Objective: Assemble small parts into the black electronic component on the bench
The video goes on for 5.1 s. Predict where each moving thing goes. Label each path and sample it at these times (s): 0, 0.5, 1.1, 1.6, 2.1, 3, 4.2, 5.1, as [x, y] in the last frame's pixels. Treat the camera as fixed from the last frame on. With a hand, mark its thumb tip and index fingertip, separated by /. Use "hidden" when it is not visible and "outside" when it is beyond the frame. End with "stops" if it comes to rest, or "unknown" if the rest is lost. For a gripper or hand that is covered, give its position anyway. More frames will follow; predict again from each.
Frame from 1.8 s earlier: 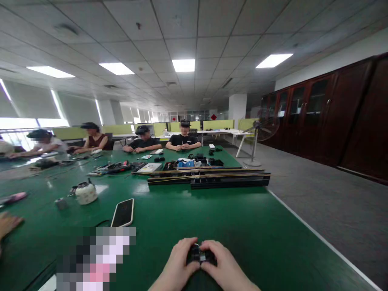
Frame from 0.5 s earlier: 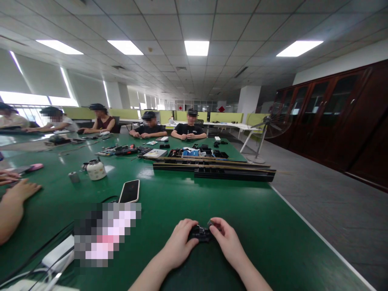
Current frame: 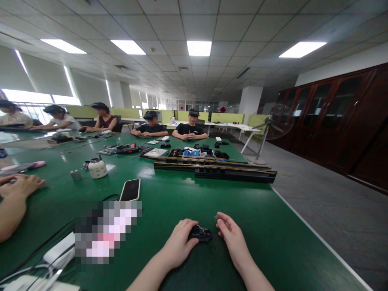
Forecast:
small silver and black USB receiver: [216, 217] [222, 215] [225, 215] [212, 220] [203, 230] [204, 236] stops
right hand: [217, 218]/[217, 214] [225, 215]/[224, 212] [227, 214]/[226, 211] [212, 222]/[212, 217] [206, 234]/[202, 231] [207, 243]/[202, 232] [208, 240]/[204, 228] [205, 240]/[202, 235]

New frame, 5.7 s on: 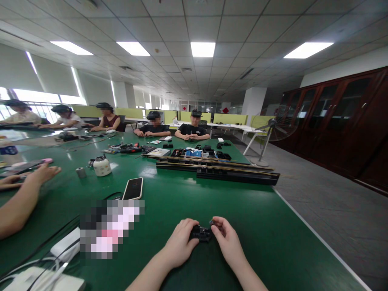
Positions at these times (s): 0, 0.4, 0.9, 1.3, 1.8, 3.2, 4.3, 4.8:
small silver and black USB receiver: [211, 222] [216, 218] [222, 216] [225, 216] [225, 216] [204, 236] [195, 223] [195, 221]
right hand: [212, 225]/[211, 220] [218, 220]/[218, 215] [225, 216]/[224, 213] [228, 215]/[228, 212] [228, 215]/[227, 213] [208, 244]/[202, 234] [200, 229]/[196, 218] [198, 227]/[194, 218]

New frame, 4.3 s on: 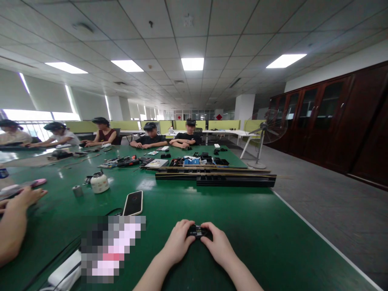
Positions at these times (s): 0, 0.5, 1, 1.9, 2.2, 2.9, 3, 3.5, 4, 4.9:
small silver and black USB receiver: [199, 232] [199, 230] [199, 231] [210, 214] [214, 213] [214, 212] [212, 212] [200, 222] [198, 229] [198, 231]
right hand: [204, 238]/[199, 227] [202, 236]/[197, 228] [201, 235]/[197, 231] [210, 216]/[211, 212] [214, 214]/[216, 211] [214, 213]/[216, 210] [212, 213]/[214, 210] [202, 226]/[200, 223] [201, 236]/[197, 224] [203, 237]/[198, 222]

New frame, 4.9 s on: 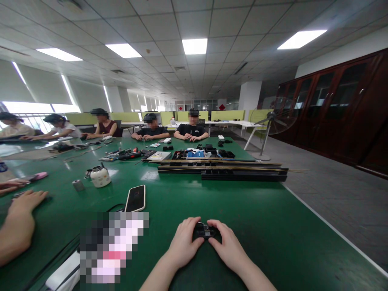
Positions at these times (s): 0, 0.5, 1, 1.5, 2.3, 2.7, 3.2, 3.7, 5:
small silver and black USB receiver: [207, 233] [209, 234] [209, 233] [215, 222] [225, 214] [226, 213] [221, 213] [209, 225] [207, 230]
right hand: [213, 240]/[207, 223] [211, 240]/[206, 233] [211, 238]/[207, 233] [215, 225]/[214, 219] [226, 214]/[226, 209] [227, 213]/[227, 209] [221, 216]/[221, 211] [212, 228]/[209, 223] [212, 237]/[207, 223]

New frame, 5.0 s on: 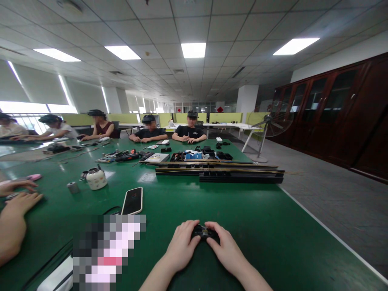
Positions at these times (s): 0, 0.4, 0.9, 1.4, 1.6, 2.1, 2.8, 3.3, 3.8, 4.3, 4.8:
small silver and black USB receiver: [205, 232] [205, 232] [205, 232] [206, 235] [206, 235] [208, 228] [223, 216] [225, 215] [225, 215] [220, 216] [212, 222]
right hand: [210, 239]/[204, 226] [210, 240]/[204, 226] [210, 240]/[205, 225] [209, 240]/[204, 234] [209, 240]/[205, 234] [211, 232]/[208, 225] [223, 218]/[224, 212] [225, 216]/[226, 212] [225, 216]/[226, 212] [220, 218]/[221, 213] [212, 226]/[211, 219]

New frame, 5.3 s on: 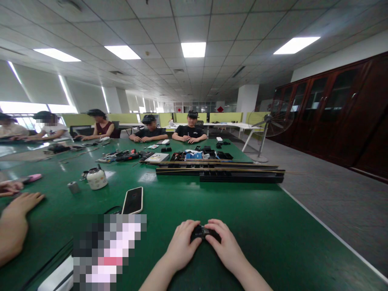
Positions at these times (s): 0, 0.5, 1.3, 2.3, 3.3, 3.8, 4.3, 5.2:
small silver and black USB receiver: [206, 231] [206, 234] [206, 234] [206, 235] [217, 218] [222, 216] [225, 214] [225, 214]
right hand: [208, 237]/[203, 229] [211, 242]/[205, 228] [212, 243]/[205, 228] [209, 241]/[204, 234] [217, 221]/[217, 217] [222, 217]/[223, 213] [226, 215]/[226, 213] [225, 215]/[226, 213]

